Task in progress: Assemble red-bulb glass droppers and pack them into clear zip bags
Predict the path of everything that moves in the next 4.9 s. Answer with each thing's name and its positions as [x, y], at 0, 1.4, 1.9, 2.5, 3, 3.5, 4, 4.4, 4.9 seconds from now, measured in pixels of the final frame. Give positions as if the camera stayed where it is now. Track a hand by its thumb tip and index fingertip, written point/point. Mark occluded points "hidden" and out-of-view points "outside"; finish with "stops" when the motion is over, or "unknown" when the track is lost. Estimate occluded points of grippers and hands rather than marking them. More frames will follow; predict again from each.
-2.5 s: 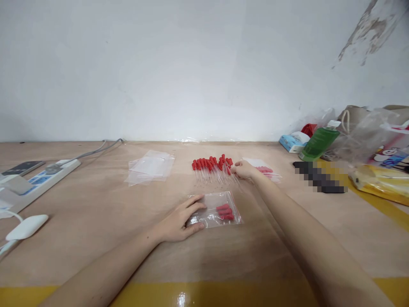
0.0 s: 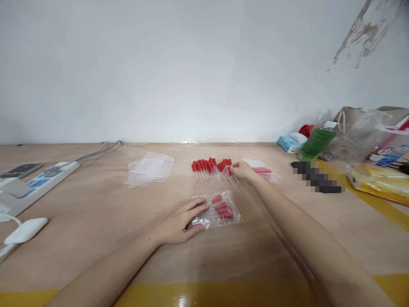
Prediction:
clear zip bag: [214, 211] [216, 211] [216, 211] [216, 211] [251, 170] stops
clear zip bag: hidden hidden hidden hidden [155, 166] [155, 168] [151, 169] [204, 200] [211, 208]
red-bulb glass dropper: hidden [238, 196] [222, 201] hidden hidden hidden hidden hidden hidden
red-bulb glass dropper: hidden hidden hidden hidden hidden hidden [235, 175] [235, 173] [248, 185]
left hand: [203, 227]/[210, 206] [203, 227]/[212, 207] [204, 227]/[212, 203] [203, 228]/[212, 207] [170, 185]/[168, 173] [160, 182]/[160, 179] [150, 179]/[153, 173] [187, 215]/[198, 212] [204, 226]/[210, 209]

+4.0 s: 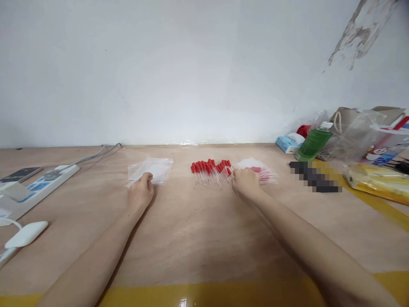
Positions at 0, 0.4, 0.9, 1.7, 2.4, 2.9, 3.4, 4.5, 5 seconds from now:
clear zip bag: [150, 171] [203, 202] [210, 209] [212, 211] [215, 210] stops
red-bulb glass dropper: [233, 176] [234, 174] [246, 186] [229, 205] [220, 212] [219, 214] stops
red-bulb glass dropper: hidden hidden hidden hidden hidden hidden [229, 168] [249, 192] [225, 208]
left hand: [150, 181]/[153, 175] [186, 216]/[197, 213] [203, 227]/[209, 210] [202, 221]/[208, 204] [202, 222]/[208, 207] [202, 222]/[209, 213] [202, 222]/[208, 213] [203, 223]/[209, 209] [202, 223]/[208, 206]
right hand: [236, 177]/[237, 177] [236, 176]/[237, 172] [242, 186]/[252, 167] [236, 207]/[237, 204] [229, 212]/[225, 211] [235, 177]/[239, 176] [226, 169]/[226, 165] [249, 189]/[253, 185] [235, 210]/[230, 202]

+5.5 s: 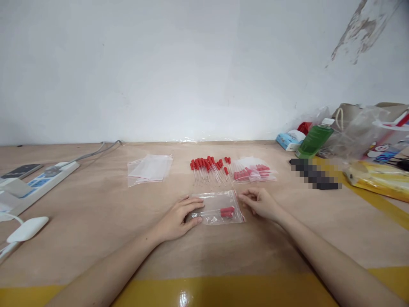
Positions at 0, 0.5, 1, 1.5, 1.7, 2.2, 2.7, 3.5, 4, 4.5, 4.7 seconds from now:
red-bulb glass dropper: [231, 167] [231, 167] [232, 166] [250, 190] [251, 187] [232, 203] [219, 205] [216, 205] [216, 204] [217, 205] [218, 208]
red-bulb glass dropper: hidden hidden hidden [231, 177] [231, 177] [231, 177] [231, 177] [231, 176] [250, 171] [250, 188] [248, 192]
right hand: [239, 197]/[240, 201] [232, 166]/[232, 165] [228, 164]/[231, 162] [251, 190]/[252, 170] [247, 187]/[257, 174] [239, 204]/[238, 200] [235, 207]/[231, 200] [228, 179]/[229, 178] [246, 171]/[254, 157] [247, 185]/[256, 179] [245, 187]/[253, 181]

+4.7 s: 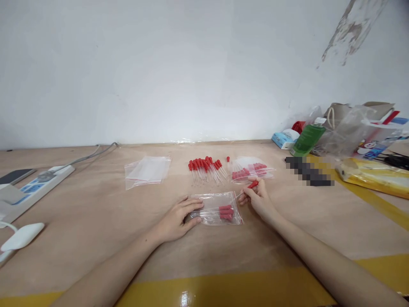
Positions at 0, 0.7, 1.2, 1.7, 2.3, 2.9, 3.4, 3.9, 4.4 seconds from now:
red-bulb glass dropper: [245, 191] [222, 201] [214, 203] [214, 203] [214, 203] [214, 203] hidden hidden hidden
red-bulb glass dropper: [229, 166] [229, 166] [229, 166] [227, 168] [231, 158] [247, 185] [229, 195] [217, 200] hidden
right hand: [243, 186]/[250, 180] [229, 197]/[231, 199] [236, 169]/[235, 168] [222, 167]/[225, 162] [231, 154]/[233, 153] [246, 178]/[254, 176] [236, 193]/[237, 190] [227, 191]/[230, 194] [230, 189]/[230, 191]

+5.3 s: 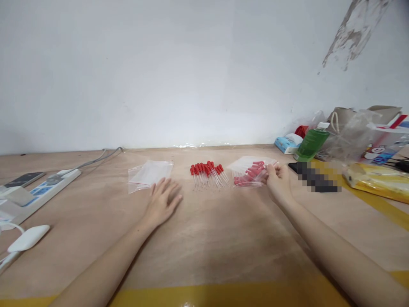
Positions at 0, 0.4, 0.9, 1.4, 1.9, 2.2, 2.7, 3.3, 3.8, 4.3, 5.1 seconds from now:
clear zip bag: [155, 172] [155, 172] [154, 175] [156, 175] [199, 209] [199, 218] [197, 214] [197, 212] [201, 212] [208, 211] [213, 210]
red-bulb glass dropper: hidden hidden [225, 175] [229, 168] [246, 192] [247, 192] [237, 199] [220, 209] [216, 212] [211, 213] [212, 213]
left hand: [180, 197]/[179, 186] [162, 187]/[160, 182] [160, 188]/[164, 187] [154, 186]/[161, 176] [194, 222]/[197, 220] [200, 238]/[210, 227] [206, 223]/[210, 208] [206, 221]/[209, 206] [203, 220]/[207, 202] [201, 225]/[207, 206] [201, 223]/[210, 211]
right hand: [264, 163]/[269, 170] [252, 176]/[258, 175] [225, 175]/[224, 173] [229, 171]/[229, 164] [244, 185]/[250, 180] [247, 184]/[250, 184] [238, 192]/[245, 188] [228, 208]/[226, 205] [224, 213]/[223, 210] [222, 209]/[227, 213] [218, 176]/[218, 172]

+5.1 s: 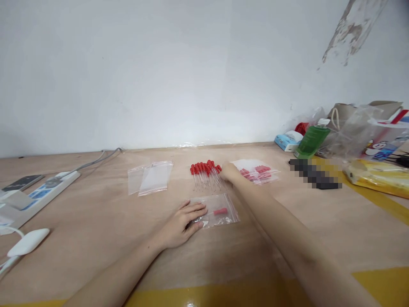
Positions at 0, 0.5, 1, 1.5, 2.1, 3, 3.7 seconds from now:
red-bulb glass dropper: [221, 176] [246, 188] [238, 197] [227, 206] [221, 209] [214, 215] hidden
red-bulb glass dropper: hidden hidden hidden hidden hidden [215, 175] [238, 183]
right hand: [219, 176]/[218, 172] [243, 183]/[252, 168] [242, 191]/[246, 187] [237, 202]/[237, 201] [232, 208]/[233, 206] [210, 172]/[213, 170] [234, 183]/[242, 162]

